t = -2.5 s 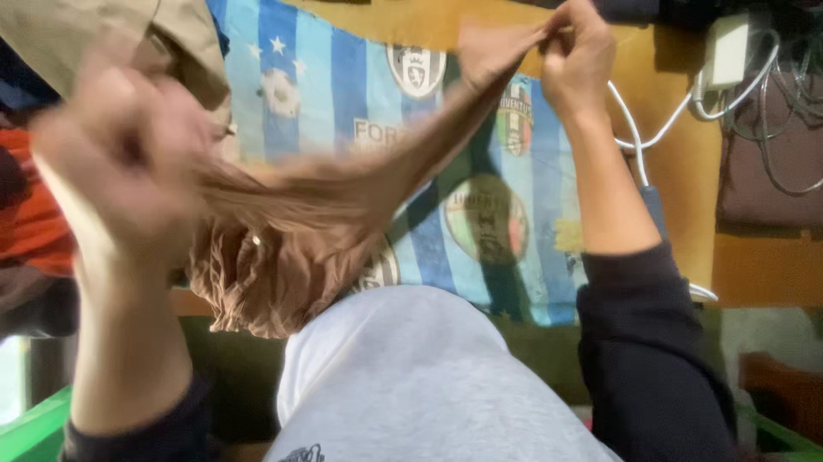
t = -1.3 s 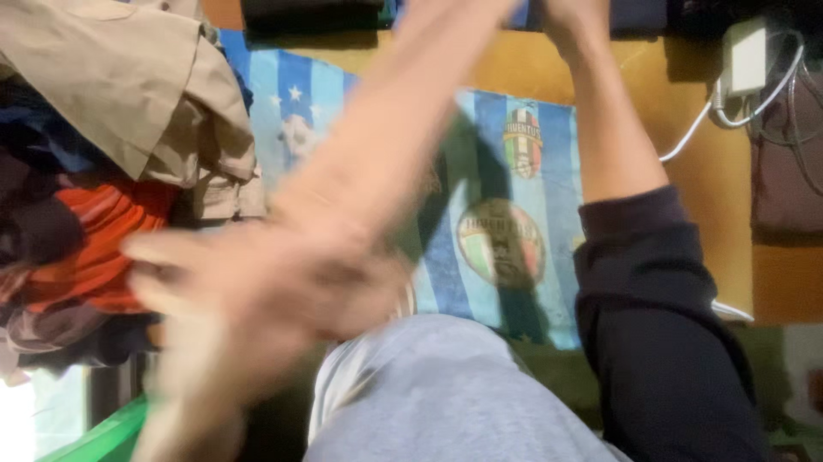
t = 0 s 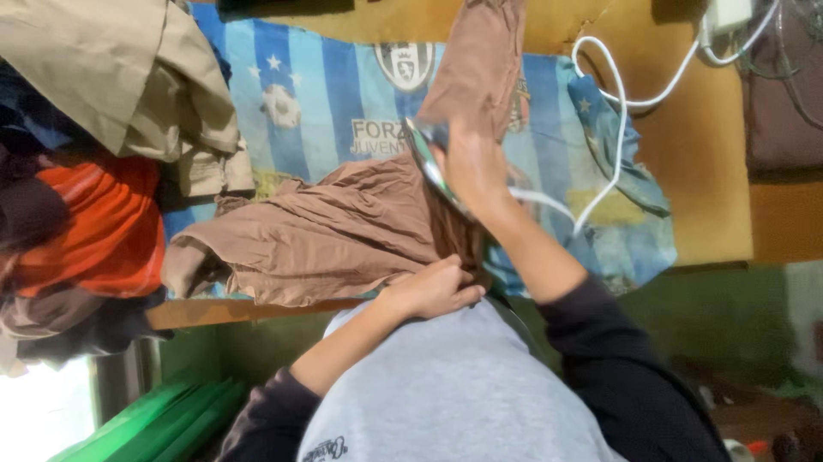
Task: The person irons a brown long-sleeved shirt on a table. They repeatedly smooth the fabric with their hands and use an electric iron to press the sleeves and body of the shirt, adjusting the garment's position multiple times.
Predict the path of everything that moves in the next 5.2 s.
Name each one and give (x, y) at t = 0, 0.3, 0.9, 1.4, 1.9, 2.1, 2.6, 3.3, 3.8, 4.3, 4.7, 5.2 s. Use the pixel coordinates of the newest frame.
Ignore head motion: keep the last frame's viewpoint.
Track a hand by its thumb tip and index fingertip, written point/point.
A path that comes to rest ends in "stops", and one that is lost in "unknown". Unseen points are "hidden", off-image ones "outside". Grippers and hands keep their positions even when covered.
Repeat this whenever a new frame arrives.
brown long-sleeved shirt: (366, 234) (367, 239) (377, 246) (387, 242) (393, 247) (369, 237) (362, 235) (362, 235) (362, 235) (362, 235) (291, 207) (462, 257)
electric iron with white cord: (440, 164) (426, 137) (438, 157) (519, 207) (578, 205) (534, 132) (508, 70) (483, 56) (554, 182) (609, 205) stops
left hand: (479, 294)/(466, 295) (474, 292)/(462, 295) (387, 192)/(380, 174) (382, 195)/(378, 178) (425, 203)/(407, 165) (459, 233)/(430, 164) (459, 254)/(421, 183) (454, 244)/(411, 174) (379, 224)/(358, 185) (271, 266)/(265, 245) (143, 216)/(150, 218) (483, 451)/(489, 409)
right hand: (435, 143)/(455, 126) (421, 116)/(442, 104) (428, 145)/(453, 133) (512, 202)/(542, 198) (564, 182)/(591, 182) (518, 137)/(550, 131) (494, 68)/(527, 63) (475, 50)/(504, 40) (550, 160)/(584, 162) (458, 249)/(437, 231) (548, 138)/(544, 116) outside

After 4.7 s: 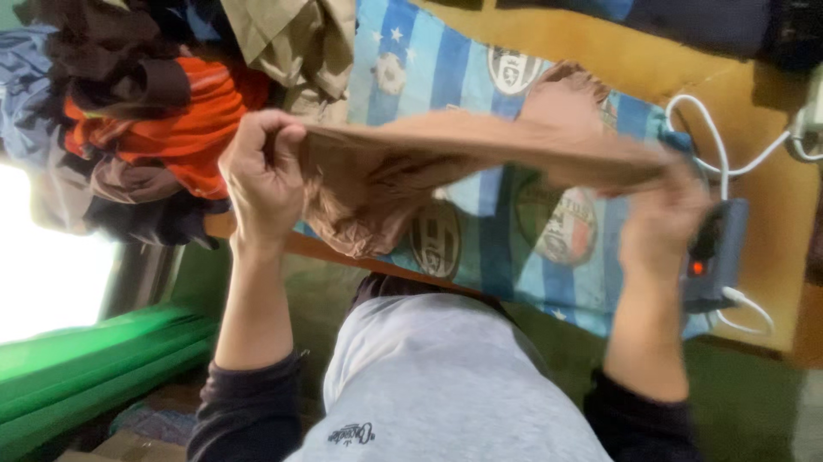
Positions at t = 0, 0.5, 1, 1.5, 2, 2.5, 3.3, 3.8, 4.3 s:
brown long-sleeved shirt: (411, 160) (608, 231) (487, 169) (492, 153) (494, 158) (491, 143) (511, 128) (485, 156) (494, 165)
left hand: (298, 124)/(300, 128) (687, 354)/(675, 333) (348, 174)/(349, 161) (368, 177)/(363, 165) (380, 141)/(384, 129) (350, 140)/(319, 113) (296, 131)/(297, 114) (350, 213)/(345, 237) (321, 198)/(312, 193)
right hand: (662, 171)/(664, 150) outside (511, 59)/(509, 40) (542, 298)/(548, 292) (614, 300)/(606, 299) (656, 218)/(629, 219) (759, 198)/(747, 191) (677, 247)/(667, 240) (687, 288)/(668, 277)

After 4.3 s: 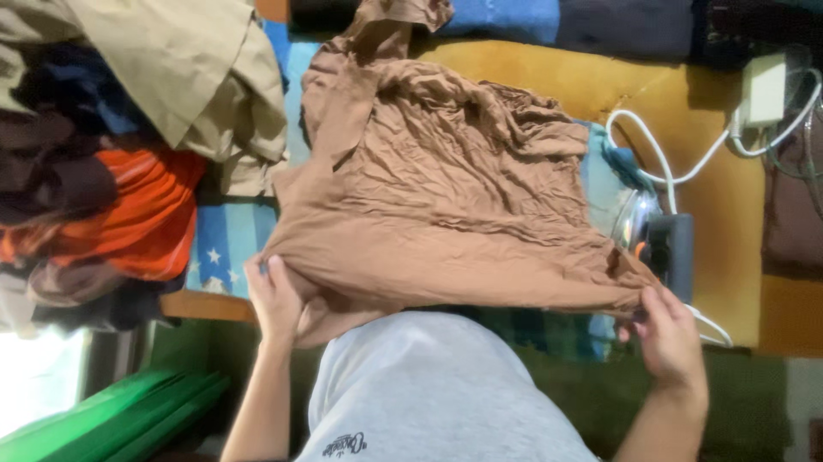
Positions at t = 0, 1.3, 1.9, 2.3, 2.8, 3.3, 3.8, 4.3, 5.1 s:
brown long-sleeved shirt: (444, 199) (468, 89) (440, 198) (434, 208) (441, 206) (434, 216) (452, 219) (441, 221) (448, 219)
left hand: (282, 256)/(275, 252) (199, 88)/(197, 73) (296, 280)/(281, 257) (374, 259)/(366, 230) (460, 291)/(466, 247) (525, 295)/(529, 281) (555, 311)/(550, 308) (542, 310)/(552, 309) (558, 309)/(559, 304)

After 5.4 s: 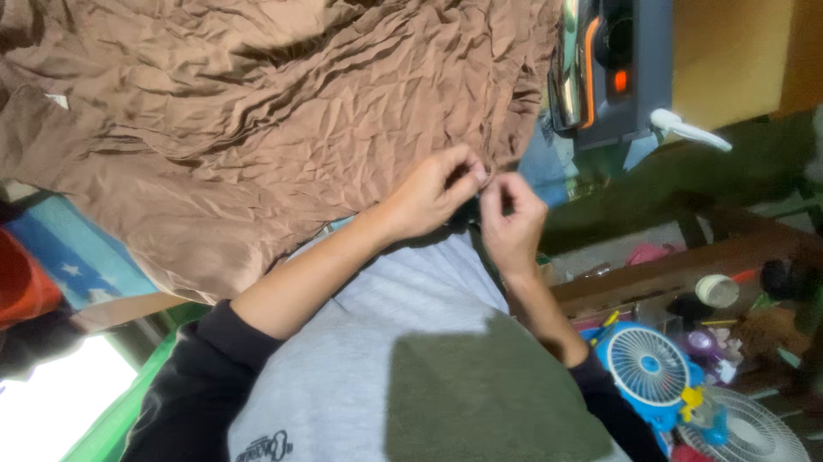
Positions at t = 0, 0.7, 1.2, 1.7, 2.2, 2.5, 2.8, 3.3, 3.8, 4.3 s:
brown long-sleeved shirt: (276, 109) (269, 110) (264, 113) (264, 115) (264, 116) (265, 118) (265, 116) (270, 116) (259, 107) (213, 135)
electric iron with white cord: (615, 59) (615, 59) (615, 59) (615, 59) (615, 59) (615, 59) (615, 59) (615, 59) (615, 59) outside
left hand: (482, 176)/(477, 177) (437, 191)/(439, 184) (436, 203)/(432, 199) (440, 187)/(441, 191) (459, 190)/(459, 183) (448, 183)/(450, 166) (411, 187)/(422, 158) (405, 191)/(421, 160) (268, 177)/(264, 151) (125, 278)/(90, 277)
right hand: (489, 179)/(491, 182) (463, 164)/(459, 155) (456, 194)/(454, 173) (457, 191)/(464, 186) (479, 171)/(486, 163) (521, 155)/(517, 143) (526, 159)/(517, 146) (529, 123)/(541, 128) (587, 86)/(606, 68) outside

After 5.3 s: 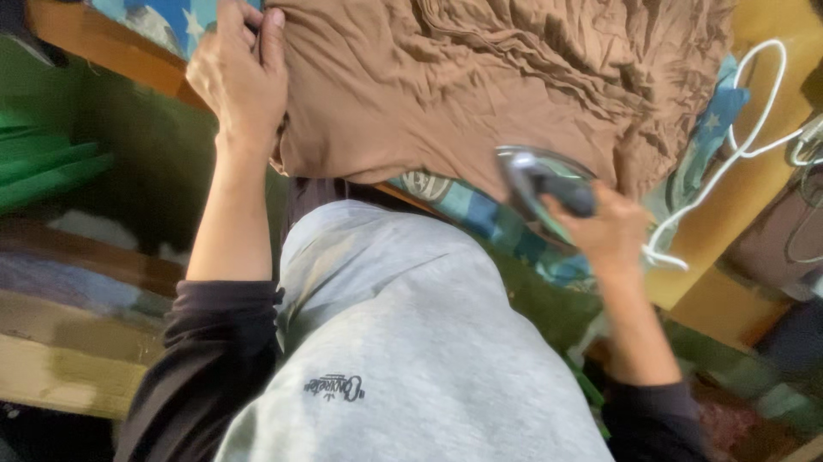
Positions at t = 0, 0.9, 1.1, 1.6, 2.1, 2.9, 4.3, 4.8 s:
brown long-sleeved shirt: (489, 64) (485, 60) (488, 47) (484, 37) (511, 19) (512, 5) (507, 40) (521, 61)
electric iron with white cord: (556, 195) (479, 188) (485, 131) (464, 141) (468, 150) (467, 57) (546, 124) (552, 184)
left hand: (274, 18)/(257, 31) (274, 23)/(253, 38) (278, 30)/(255, 45) (243, 150)/(221, 149) (415, 0)/outside (291, 18)/outside (283, 62)/(272, 79) (421, 60)/outside
right hand: (544, 196)/(580, 193) (465, 184)/(499, 167) (476, 123)/(520, 114) (458, 137)/(507, 134) (460, 149)/(504, 146) (447, 65)/(499, 64) (511, 121)/(558, 116) (505, 192)/(545, 187)

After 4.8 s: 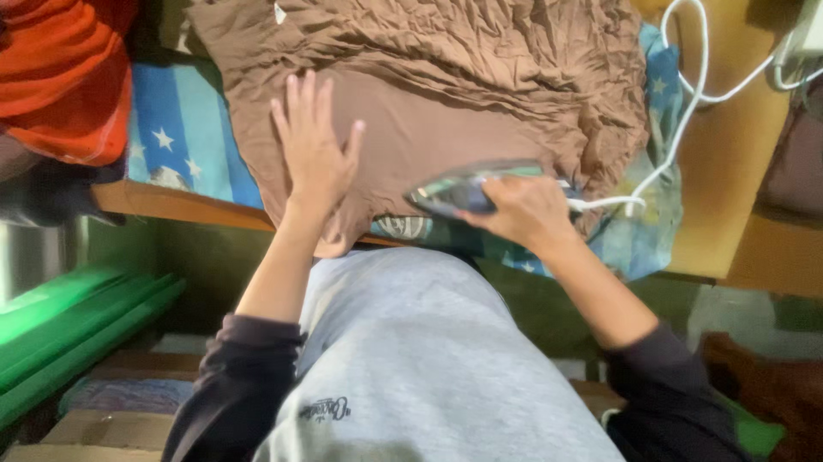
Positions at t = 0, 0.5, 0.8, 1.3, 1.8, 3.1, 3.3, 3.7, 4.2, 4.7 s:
brown long-sleeved shirt: (431, 96) (431, 96) (431, 96) (431, 96) (431, 96) (374, 158) (371, 161) (397, 150) stops
electric iron with white cord: (478, 193) (466, 196) (515, 160) (607, 162) (577, 174) (501, 159) (498, 149) (542, 231) (509, 229) (488, 222)
left hand: (355, 125)/(322, 83) (364, 129)/(333, 80) (361, 130)/(331, 81) (362, 132)/(331, 84) (360, 130)/(328, 81) (464, 247)/(465, 249) (460, 240)/(460, 241) (419, 230)/(419, 216) (412, 208)/(408, 208) (390, 202)/(381, 197)
right hand: (458, 210)/(494, 195) (440, 208)/(476, 196) (501, 165)/(540, 162) (598, 154)/(637, 167) (563, 173)/(601, 179) (487, 162)/(530, 150) (487, 152)/(520, 136) (534, 244)/(557, 224) (503, 243)/(525, 223) (476, 238)/(501, 220)

